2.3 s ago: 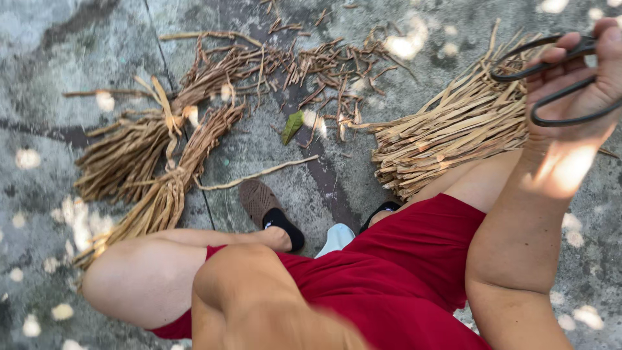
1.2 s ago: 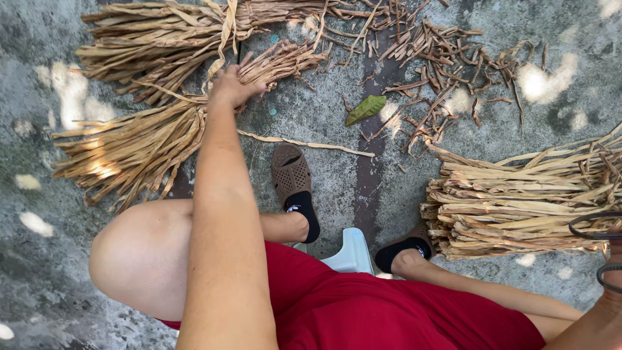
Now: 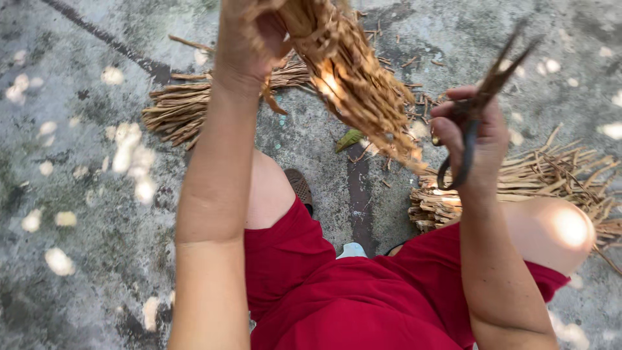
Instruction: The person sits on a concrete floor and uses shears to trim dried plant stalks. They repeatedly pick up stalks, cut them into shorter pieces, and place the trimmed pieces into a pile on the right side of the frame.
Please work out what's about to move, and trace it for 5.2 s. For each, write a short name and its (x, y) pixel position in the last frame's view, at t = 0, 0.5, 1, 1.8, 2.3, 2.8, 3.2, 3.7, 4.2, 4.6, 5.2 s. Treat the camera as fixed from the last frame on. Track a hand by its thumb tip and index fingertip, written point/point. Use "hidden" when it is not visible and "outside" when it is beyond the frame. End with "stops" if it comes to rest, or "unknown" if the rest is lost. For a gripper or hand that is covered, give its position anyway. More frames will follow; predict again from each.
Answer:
black metal shears: (476, 105) (386, 142) (387, 127) (411, 103) (458, 134) (499, 121) (523, 75) (512, 95) (505, 109) (508, 95) (514, 106)
large bundle of dried stalks: hidden (351, 84) (348, 77) (359, 79) (422, 105) (439, 109) (370, 79) (285, 101) (289, 109) (281, 121) (281, 121)
right hand: (439, 118)/(454, 96) (365, 158)/(371, 145) (366, 140)/(372, 127) (372, 134)/(406, 85) (430, 103)/(436, 77) (482, 92)/(477, 70) (519, 65)/(522, 49) (501, 94)/(502, 91) (500, 101)/(500, 101) (497, 92)/(499, 95) (502, 102)/(500, 101)

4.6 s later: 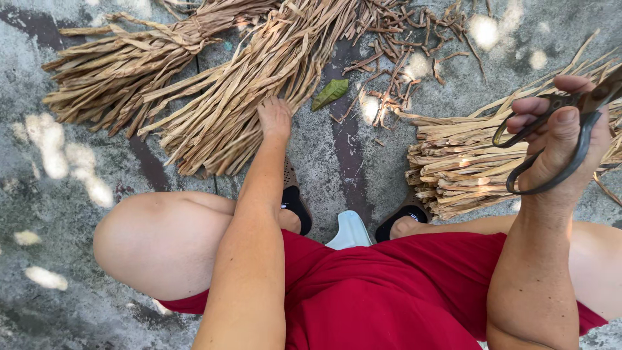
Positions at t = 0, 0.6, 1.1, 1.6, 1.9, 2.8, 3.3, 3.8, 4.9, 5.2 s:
black metal shears: (573, 115) (582, 138) (583, 159) (520, 165) (476, 167) (485, 176) (503, 181) (457, 185) (459, 183) (485, 189)
small handful of dried stalks: hidden (291, 71) (305, 92) (316, 130) (342, 130) (410, 129) (381, 122) (400, 122) (394, 128) (363, 133)
left hand: (284, 111)/(276, 97) (297, 68)/(296, 47) (306, 130)/(304, 126) (322, 103)/(331, 101) (322, 85)/(329, 71) (427, 119)/(412, 72) (372, 88)/(367, 54) (419, 109)/(408, 72) (407, 112)/(396, 76) (348, 85)/(349, 63)
right hand: (561, 121)/(555, 101) (569, 143)/(558, 114) (581, 162)/(561, 127) (502, 164)/(498, 141) (462, 166)/(460, 148) (458, 185)/(489, 171) (472, 190)/(490, 176) (435, 196)/(464, 180) (434, 194)/(457, 179) (455, 201)/(473, 182)

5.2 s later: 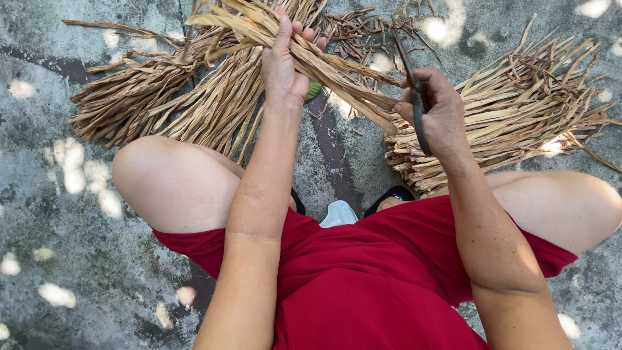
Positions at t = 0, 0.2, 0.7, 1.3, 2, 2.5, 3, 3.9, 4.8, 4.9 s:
black metal shears: (414, 89) (405, 99) (415, 85) (434, 73) (363, 142) (369, 151) (411, 84) (398, 98) (389, 93) (392, 91)
small handful of dried stalks: (303, 58) (303, 59) (306, 56) (297, 51) (303, 57) (244, 45) (295, 35) (318, 46) (324, 49) (321, 50)
left hand: (284, 20)/(287, 10) (278, 18)/(286, 7) (267, 17)/outside (263, 17)/outside outside/(292, 0) outside (317, 26)/(334, 29) (328, 48)/(343, 62) (334, 59)/(328, 84) (330, 54)/(320, 87)
right hand: (393, 109)/(403, 86) (393, 115)/(402, 93) (400, 84)/(407, 76) (409, 70)/(414, 65) (348, 145)/(355, 128) (347, 152)/(352, 131) (384, 108)/(400, 68) (374, 119)/(389, 80) (365, 113)/(381, 79) (367, 114)/(382, 80)

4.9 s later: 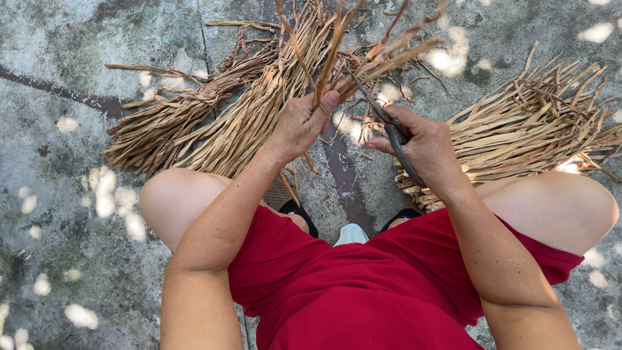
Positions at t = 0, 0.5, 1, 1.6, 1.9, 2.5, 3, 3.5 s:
black metal shears: (391, 126) (403, 124) (412, 115) (438, 96) (432, 106) (463, 95) (399, 120) (409, 108)
small handful of dried stalks: (326, 92) (322, 102) (314, 96) (324, 120) (315, 104) (315, 113) (318, 111) (295, 88)
left hand: (332, 96)/(326, 123) (333, 109)/(339, 90) (323, 100)/(318, 122) (337, 131)/(341, 123) (324, 107)/(316, 127) (323, 118)/(318, 121) (329, 117)/(324, 103) (318, 82)/(319, 79)
right hand: (368, 147)/(381, 117) (378, 137)/(396, 109) (385, 129)/(399, 104) (414, 107)/(421, 93) (406, 123)/(420, 99) (436, 98)/(447, 84) (374, 137)/(396, 111) (376, 125)/(391, 91)

